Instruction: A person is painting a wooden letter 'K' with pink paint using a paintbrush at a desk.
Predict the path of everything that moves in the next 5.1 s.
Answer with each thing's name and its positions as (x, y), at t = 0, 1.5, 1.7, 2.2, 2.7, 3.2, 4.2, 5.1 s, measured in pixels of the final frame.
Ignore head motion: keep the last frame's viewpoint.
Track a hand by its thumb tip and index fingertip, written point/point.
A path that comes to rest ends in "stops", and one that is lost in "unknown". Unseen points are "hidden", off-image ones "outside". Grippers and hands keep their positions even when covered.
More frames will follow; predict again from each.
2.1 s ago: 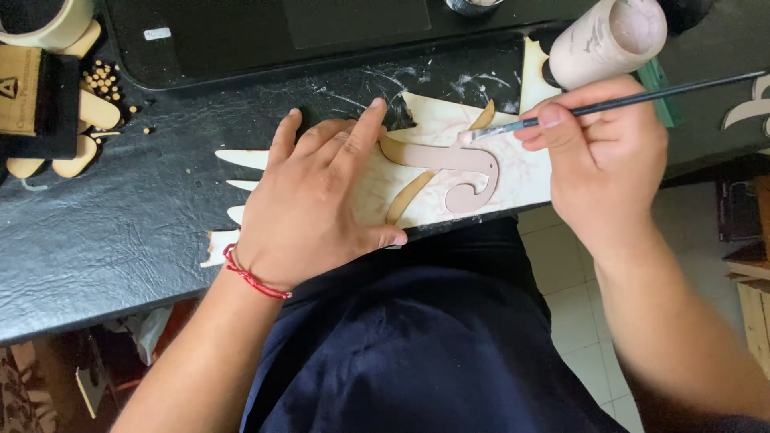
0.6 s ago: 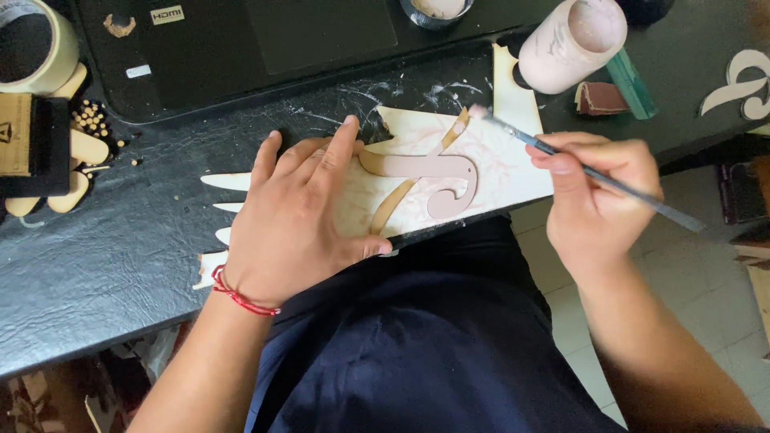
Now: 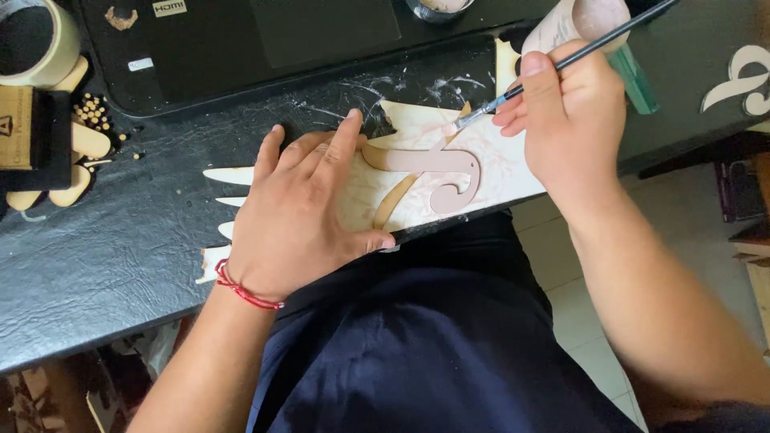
black-handled paintbrush: (563, 64) (578, 77) (549, 101) (612, 50) (593, 71) (580, 70) (620, 43) (654, 156)
wooden script letter K: (426, 161) (424, 163) (425, 162) (423, 164) (428, 177) (428, 175) (428, 174) (435, 175)
left hand: (395, 252)/(353, 114) (395, 250)/(353, 116) (391, 251)/(353, 117) (391, 251)/(353, 117) (388, 261)/(365, 123) stops
right hand: (531, 52)/(526, 84) (510, 76)/(523, 91) (489, 104)/(497, 114) (542, 51)/(535, 74) (542, 69)/(534, 103) (548, 59)/(540, 88) (591, 28)/(580, 54) (684, 137)/(648, 146)

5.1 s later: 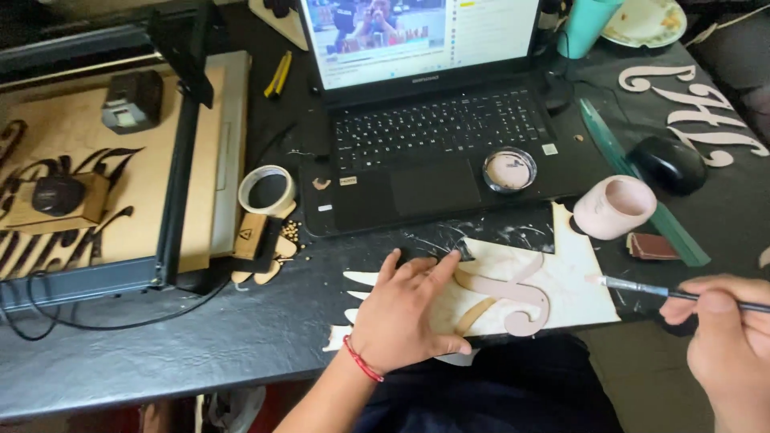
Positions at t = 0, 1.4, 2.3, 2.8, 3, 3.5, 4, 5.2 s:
black-handled paintbrush: (692, 297) outside (446, 209) (422, 207) (464, 206) (542, 218) (529, 217) (497, 345)
left hand: (474, 357)/(456, 252) (469, 338)/(457, 315) (462, 340)/(456, 316) (461, 339)/(457, 317) (460, 339)/(455, 318) (461, 339)/(453, 320) (460, 337)/(454, 321) (462, 333)/(447, 318)
right hand: (712, 284)/(686, 289) (764, 152)/(769, 169) (431, 231)/(468, 231) (415, 217)/(443, 219) (445, 213)/(457, 216) (499, 245)/(507, 239) (488, 239)/(494, 239) (485, 319)/(474, 323)

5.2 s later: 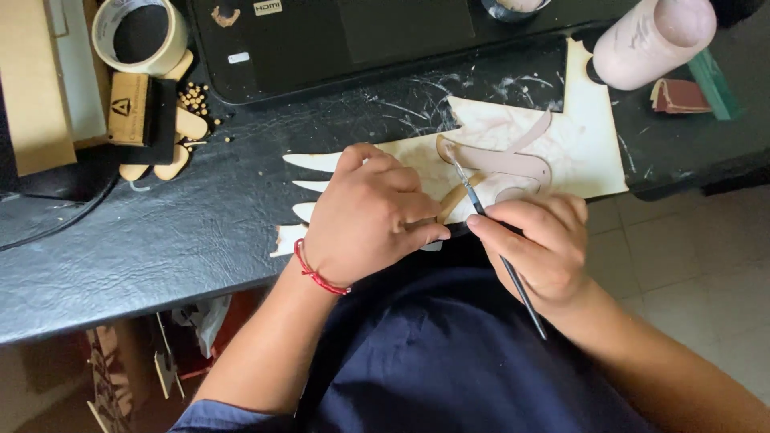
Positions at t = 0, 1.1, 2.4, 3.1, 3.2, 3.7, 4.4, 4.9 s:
black-handled paintbrush: (498, 247) (604, 130) (560, 64) (595, 75) (555, 79) (521, 71) (503, 56) (578, 145)
left hand: (453, 234)/(433, 217) (450, 235)/(429, 223) (450, 233)/(429, 222) (450, 232)/(428, 222) (450, 232)/(432, 220) (450, 230)/(426, 223) (448, 232)/(421, 225) (449, 233)/(419, 227)
right hand: (483, 216)/(470, 222) (564, 127)/(565, 131) (475, 88)/(474, 95) (511, 112)/(505, 114) (489, 110)/(480, 114) (479, 104)/(474, 108) (472, 66)/(470, 75) (500, 149)/(497, 149)

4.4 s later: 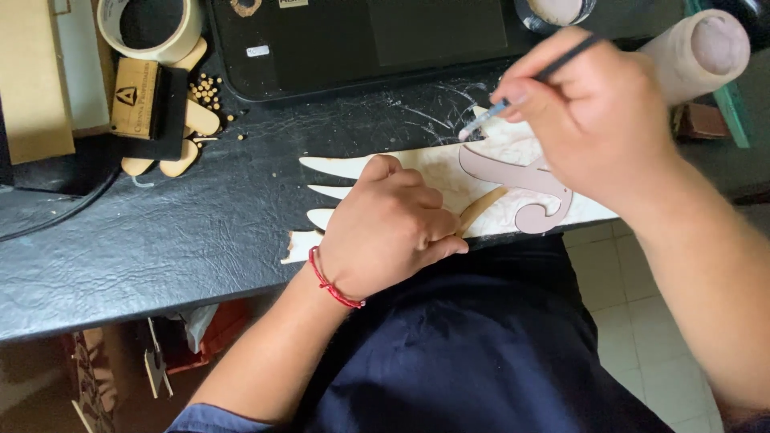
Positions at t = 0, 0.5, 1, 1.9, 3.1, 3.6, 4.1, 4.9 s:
black-handled paintbrush: (547, 72) (620, 171) (617, 179) (639, 158) outside outside outside (610, 302)
wooden script letter K: (517, 176) (516, 180) (514, 180) (518, 181) (541, 175) (554, 180) (551, 177) (536, 174)
left hand: (472, 248)/(443, 238) (473, 249)/(440, 240) (474, 249)/(445, 238) (475, 249)/(444, 238) (487, 258)/(460, 237) (481, 233)/(466, 227) (479, 227)/(466, 224) (479, 245)/(448, 243)
right hand: (514, 79)/(510, 88) (536, 168)/(531, 167) (532, 181)/(537, 178) (542, 169)/(542, 171) outside outside outside (568, 263)/(590, 269)

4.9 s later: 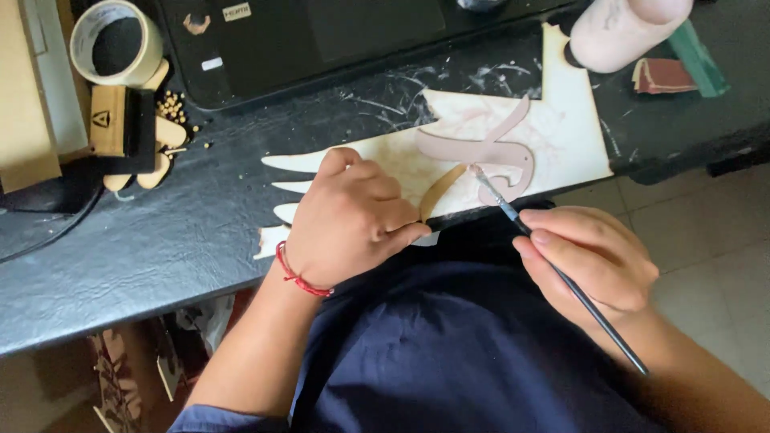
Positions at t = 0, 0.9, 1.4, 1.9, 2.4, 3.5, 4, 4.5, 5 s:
black-handled paintbrush: (558, 269) (596, 232) (592, 224) (579, 235) (573, 240) (595, 245) (592, 221) (560, 230) (547, 246)
right hand: (518, 236)/(534, 238) (546, 206)/(543, 201) (547, 203)/(557, 197) (527, 210)/(538, 199) (523, 200)/(527, 200) (522, 203)/(538, 204) (532, 194)/(547, 194) (511, 205)/(520, 203) (489, 207)/(502, 213)

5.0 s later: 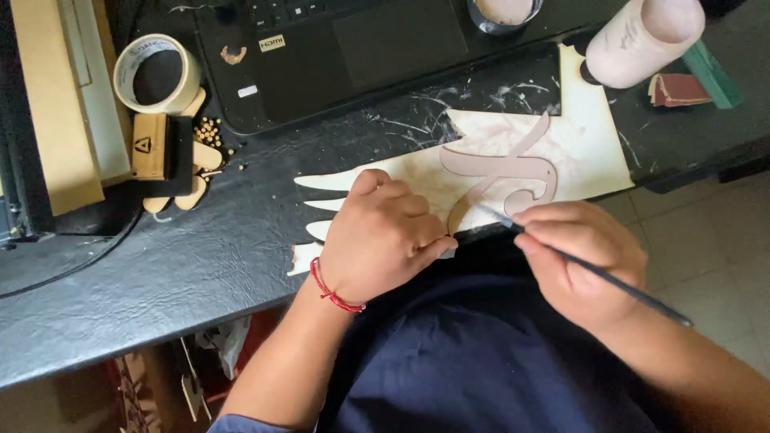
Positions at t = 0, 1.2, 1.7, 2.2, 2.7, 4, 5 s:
black-handled paintbrush: (581, 263) (603, 195) (600, 241) (630, 187) (618, 206) (539, 324) (560, 315)
left hand: (458, 240)/(426, 242) (459, 248)/(417, 245) (462, 251)/(420, 244) (464, 269)/(395, 260) (379, 199)/(358, 243) (412, 194)/(414, 199) (415, 193)/(415, 198)
right hand: (519, 226)/(533, 231) (527, 191)/(539, 190) (518, 223)/(532, 223) (556, 178)/(561, 182) (562, 189)/(572, 198) (507, 295)/(496, 292) (510, 278)/(507, 286)

